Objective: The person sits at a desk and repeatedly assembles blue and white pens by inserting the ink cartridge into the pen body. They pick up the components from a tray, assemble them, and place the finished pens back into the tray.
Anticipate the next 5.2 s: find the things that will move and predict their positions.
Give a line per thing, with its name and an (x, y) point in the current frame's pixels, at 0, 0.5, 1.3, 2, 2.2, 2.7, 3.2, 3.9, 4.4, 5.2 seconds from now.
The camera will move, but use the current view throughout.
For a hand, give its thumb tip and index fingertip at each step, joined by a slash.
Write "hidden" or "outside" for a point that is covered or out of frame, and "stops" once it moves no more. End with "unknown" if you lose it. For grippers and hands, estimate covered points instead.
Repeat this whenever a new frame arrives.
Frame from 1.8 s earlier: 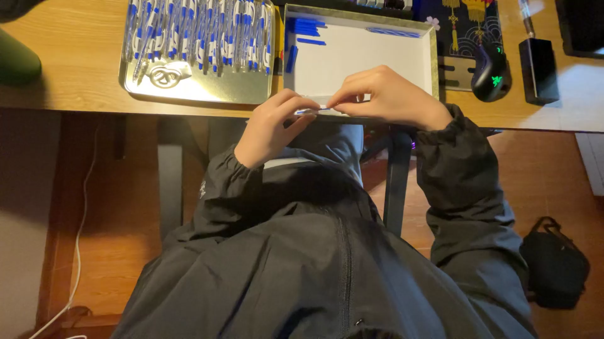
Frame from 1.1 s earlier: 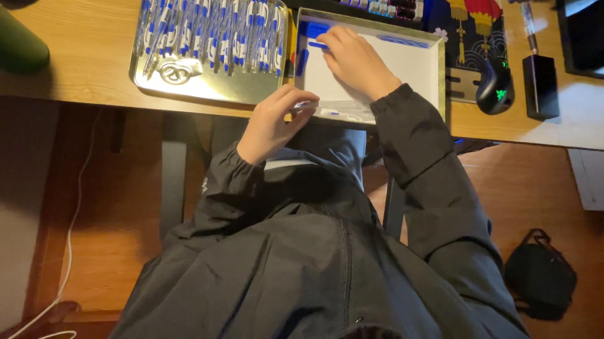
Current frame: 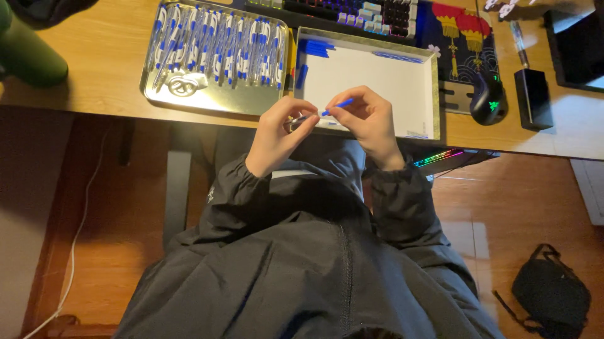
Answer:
clear pen with white clip: (299, 121) (297, 122) (301, 121) (315, 117) (315, 117) (327, 130) (254, 48) (248, 44) stops
blue pen plunger: (339, 106) (332, 107) (323, 112) hidden hidden hidden hidden hidden hidden hidden
clear pen with white clip: hidden hidden hidden hidden hidden hidden hidden hidden (338, 105) (268, 94)
left hand: (319, 119)/(318, 109) (321, 118)/(319, 110) (319, 118)/(318, 111) (322, 124)/(315, 107) (323, 124)/(315, 106) (330, 127)/(328, 125) (246, 68)/(248, 45) (335, 103)/(335, 97) (336, 103)/(327, 109) (276, 86)/(279, 70)
right hand: (327, 112)/(335, 103) (323, 110)/(331, 103) (331, 111)/(330, 105) (322, 119)/(317, 110) (322, 119)/(316, 110) (336, 141)/(348, 80) (412, 97)/(415, 73) (397, 86)/(391, 82) (399, 91)/(390, 86) (424, 87)/(420, 89)

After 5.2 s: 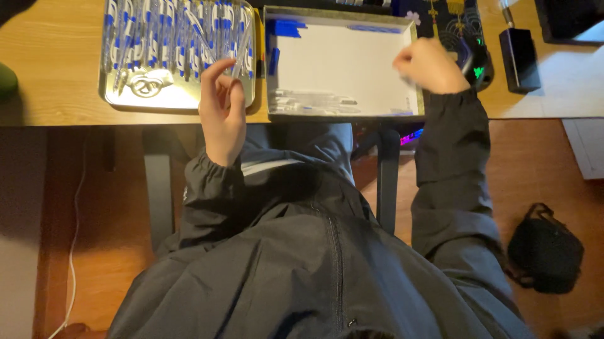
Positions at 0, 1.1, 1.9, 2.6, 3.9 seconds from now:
clear pen with white clip: (227, 92) (245, 97) (240, 93) (302, 111) (242, 78)
left hand: (236, 83)/(236, 65) (256, 93)/(253, 67) (241, 94)/(245, 79) (299, 114)/(300, 108) (243, 89)/(241, 74)
right hand: (397, 66)/(395, 68) (408, 106)/(410, 106) (390, 110)/(401, 109) (327, 113)/(321, 105) (352, 56)/(345, 57)

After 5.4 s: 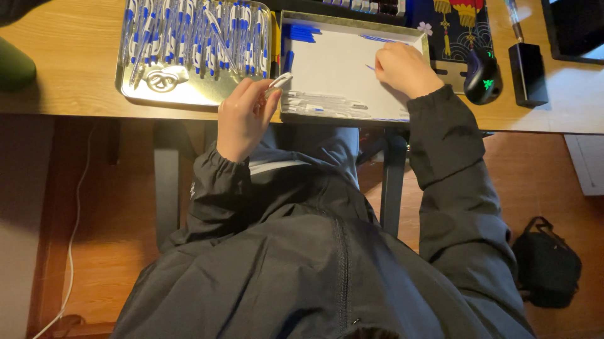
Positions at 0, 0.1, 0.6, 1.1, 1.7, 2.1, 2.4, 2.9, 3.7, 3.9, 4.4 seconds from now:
clear pen with white clip: (277, 83) (279, 83) (290, 97) (292, 97) (299, 104) (297, 97) (300, 110) (306, 109) (294, 106) (295, 109) (289, 116)
thin blue ink cartridge: (373, 69) (370, 73) (358, 60) (350, 67) (351, 69) (309, 87) hidden hidden hidden hidden hidden
blue pen plunger: hidden hidden (289, 63) (289, 63) (289, 63) (289, 63) (289, 63) (297, 69) (322, 91) (321, 95) (315, 107)
left hand: (278, 93)/(273, 87) (278, 94)/(274, 83) (292, 103)/(286, 96) (290, 103)/(298, 82) (296, 111)/(307, 96) (296, 105)/(302, 90) (300, 115)/(308, 105) (304, 116)/(312, 107) (299, 108)/(307, 94) (305, 111)/(314, 98) (307, 113)/(307, 107)
right hand: (384, 65)/(385, 73) (383, 76)/(383, 80) (365, 68)/(357, 72) (335, 83)/(336, 97) (330, 84)/(328, 83) (311, 91)/(305, 79) (306, 71)/(304, 66) (306, 64)/(308, 66) (319, 93)/(321, 85) (317, 99)/(321, 86) (322, 103)/(322, 93)

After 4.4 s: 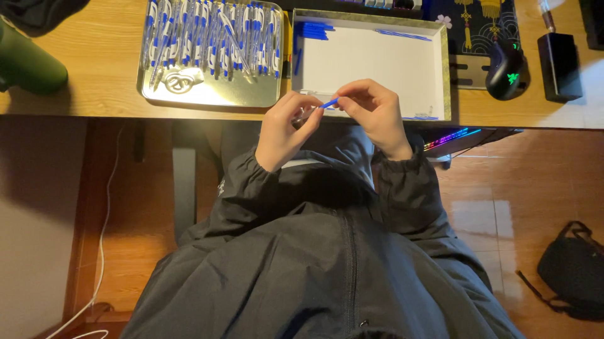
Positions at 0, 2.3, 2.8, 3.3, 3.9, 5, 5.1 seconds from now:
clear pen with white clip: (304, 113) (322, 117) (269, 106) (205, 93) (179, 17) hidden hidden
left hand: (322, 110)/(321, 104) (332, 123)/(333, 112) (290, 88)/(298, 109) (147, 59)/(177, 71) (191, 14)/(188, 2) outside unknown

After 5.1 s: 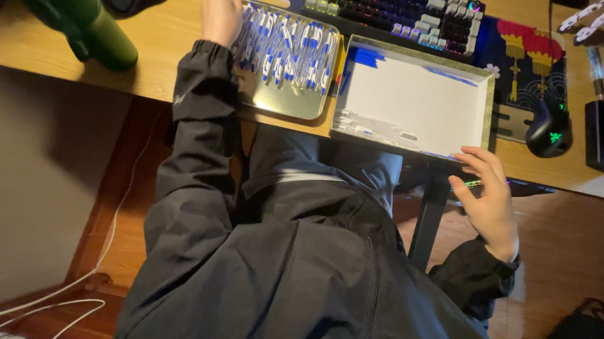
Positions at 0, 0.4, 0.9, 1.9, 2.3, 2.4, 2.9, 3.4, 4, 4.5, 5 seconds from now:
clear pen with white clip: hidden hidden hidden (379, 124) (382, 122) (383, 119) (397, 107) (317, 117) (369, 150) (367, 153) (368, 148)
right hand: (454, 177)/(455, 156) (452, 173)/(453, 152) (445, 176)/(443, 157) (468, 141)/(470, 139) (479, 157)/(496, 167) (482, 154)/(492, 165) (453, 142)/(464, 140) (430, 138)/(426, 128) (399, 159)/(394, 156) (392, 158)/(387, 153) (452, 112)/(459, 83)

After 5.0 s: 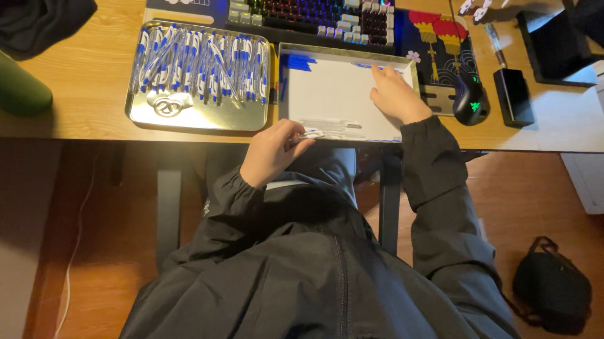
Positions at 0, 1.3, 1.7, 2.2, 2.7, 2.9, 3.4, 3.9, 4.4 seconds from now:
clear pen with white clip: (308, 136) (302, 124) (301, 130) (300, 131) (280, 116) (244, 101) (247, 104) (255, 103) (254, 104)
thin blue ink cartridge: (370, 67) (330, 118) (323, 126) (324, 125) (308, 101) hidden hidden hidden hidden
blue pen plunger: hidden (280, 88) (280, 88) (280, 88) (280, 88) (280, 88) (284, 90) (286, 78) (275, 82)
left hand: (311, 142)/(300, 135) (300, 133)/(311, 118) (301, 137)/(314, 124) (298, 136)/(313, 125) (283, 123)/(284, 98) (250, 107)/(250, 89) (250, 110)/(254, 95) (261, 106)/(263, 95) (261, 105)/(265, 93)
right hand: (374, 89)/(373, 62) (344, 121)/(337, 116) (337, 125)/(331, 123) (338, 123)/(331, 123) (322, 84)/(314, 73) (308, 77)/(302, 72) (297, 82)/(303, 89) (298, 88)/(294, 83) (277, 88)/(272, 87)

